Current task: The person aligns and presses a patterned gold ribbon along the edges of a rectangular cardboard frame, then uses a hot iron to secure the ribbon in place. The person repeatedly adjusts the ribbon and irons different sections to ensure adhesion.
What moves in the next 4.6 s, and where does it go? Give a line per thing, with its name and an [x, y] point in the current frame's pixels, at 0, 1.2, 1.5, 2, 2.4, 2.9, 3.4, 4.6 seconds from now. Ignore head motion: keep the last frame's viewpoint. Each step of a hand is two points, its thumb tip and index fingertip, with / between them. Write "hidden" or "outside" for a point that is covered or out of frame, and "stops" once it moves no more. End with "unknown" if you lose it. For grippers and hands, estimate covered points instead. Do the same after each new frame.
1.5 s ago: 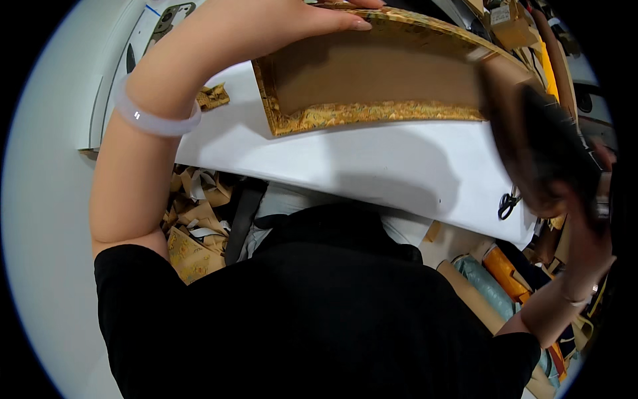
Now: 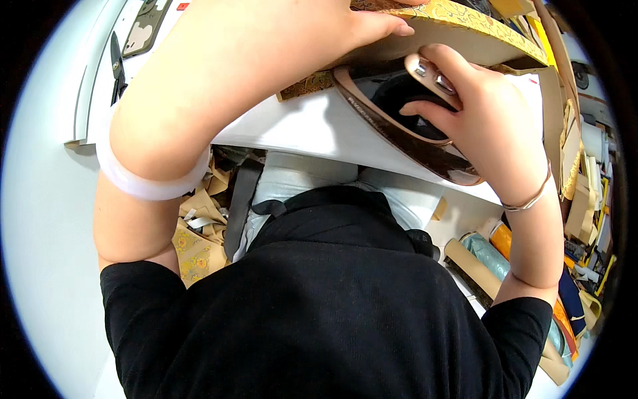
cardboard tray with gold patterned trim: [409, 45] [403, 92] [408, 104] [405, 113] [405, 113] [405, 113] [399, 106] [396, 106]
black and brown clothes iron: [414, 118] [583, 130] [535, 21] [518, 13] [507, 8] [494, 4] hidden hidden
left hand: [408, 22]/outside [376, 22]/[379, 19] [361, 38]/[363, 31] [280, 94]/[296, 76] [288, 132]/[301, 113] [285, 126]/[293, 108] [273, 131]/[298, 110] [302, 140]/[313, 124]

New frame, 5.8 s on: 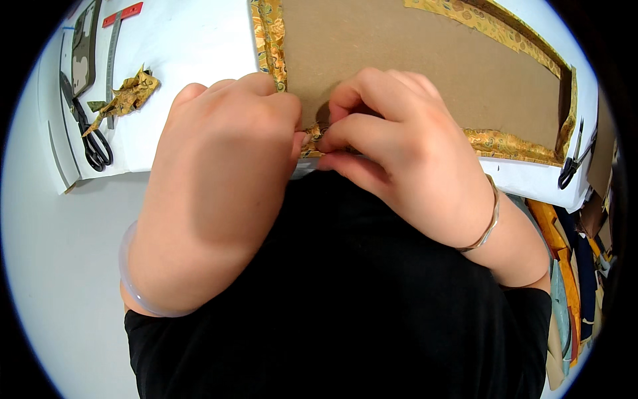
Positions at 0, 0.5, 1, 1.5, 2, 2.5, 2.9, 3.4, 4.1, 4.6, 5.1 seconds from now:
cardboard tray with gold patterned trim: [419, 62] [424, 68] [437, 75] [424, 67] [420, 63] [421, 65] [413, 63] [402, 64] [404, 68] [407, 69] [419, 69]
left hand: [282, 138]/[275, 135] [275, 114]/[283, 75] [272, 185]/[269, 161] [261, 118]/[288, 91] [284, 124]/[284, 102] [277, 173]/[287, 153] [263, 168]/[277, 146] [267, 170]/[275, 153] [268, 171]/[272, 155] [264, 176]/[258, 163] [269, 166]/[267, 155]
right hand: [338, 163]/[340, 143] [334, 162]/[329, 127] [321, 136]/[318, 125] [330, 137]/[332, 125] [328, 137]/[326, 123] [321, 124]/[312, 96] [325, 114]/[308, 83] [318, 107]/[308, 79] [325, 98]/[321, 79] [311, 117]/[315, 118] [320, 122]/[326, 116]

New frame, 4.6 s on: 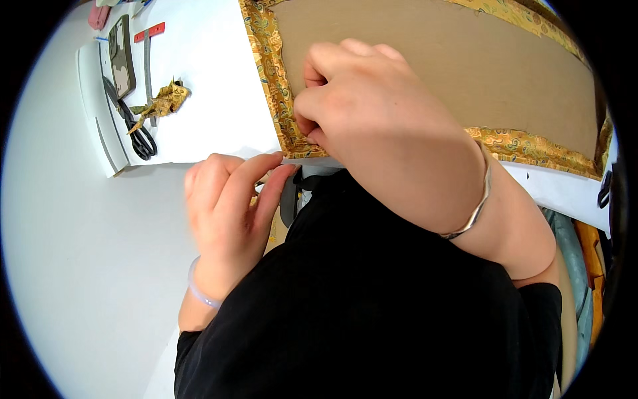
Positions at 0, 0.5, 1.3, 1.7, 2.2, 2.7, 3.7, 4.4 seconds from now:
left hand: [283, 170]/[274, 159] [288, 162]/[281, 152] [293, 156]/[287, 149] [296, 157]/[288, 149] [279, 160]/[288, 147] [284, 154]/[293, 143] [280, 160]/[288, 142] [268, 160]/[271, 137]
right hand: [317, 118]/[320, 119] [325, 123]/[329, 118] [303, 91]/[315, 82] [316, 107]/[310, 68] [319, 97]/[313, 68] [318, 89]/[309, 65] [317, 72]/[319, 50] [327, 67]/[331, 47]

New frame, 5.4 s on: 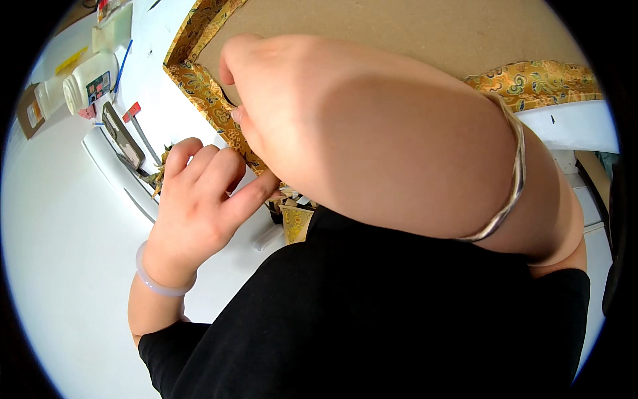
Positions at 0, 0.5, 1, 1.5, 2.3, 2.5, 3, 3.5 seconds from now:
cardboard tray with gold patterned trim: [374, 22] [377, 24] [377, 24] [377, 24] [377, 27] [381, 27] [388, 22] [375, 34]
left hand: [258, 186]/[268, 171] [245, 183]/[254, 182] [241, 184]/[251, 184] [240, 190]/[251, 186] [235, 198]/[243, 186] [233, 202]/[242, 190] [264, 192]/[239, 171] [304, 191]/[273, 179]
right hand: [264, 126]/[264, 104] [285, 152]/[267, 128] [284, 149]/[271, 123] [277, 152]/[263, 126] [278, 156]/[267, 131] [279, 155]/[267, 131] [301, 151]/[289, 127] [290, 155]/[298, 143]

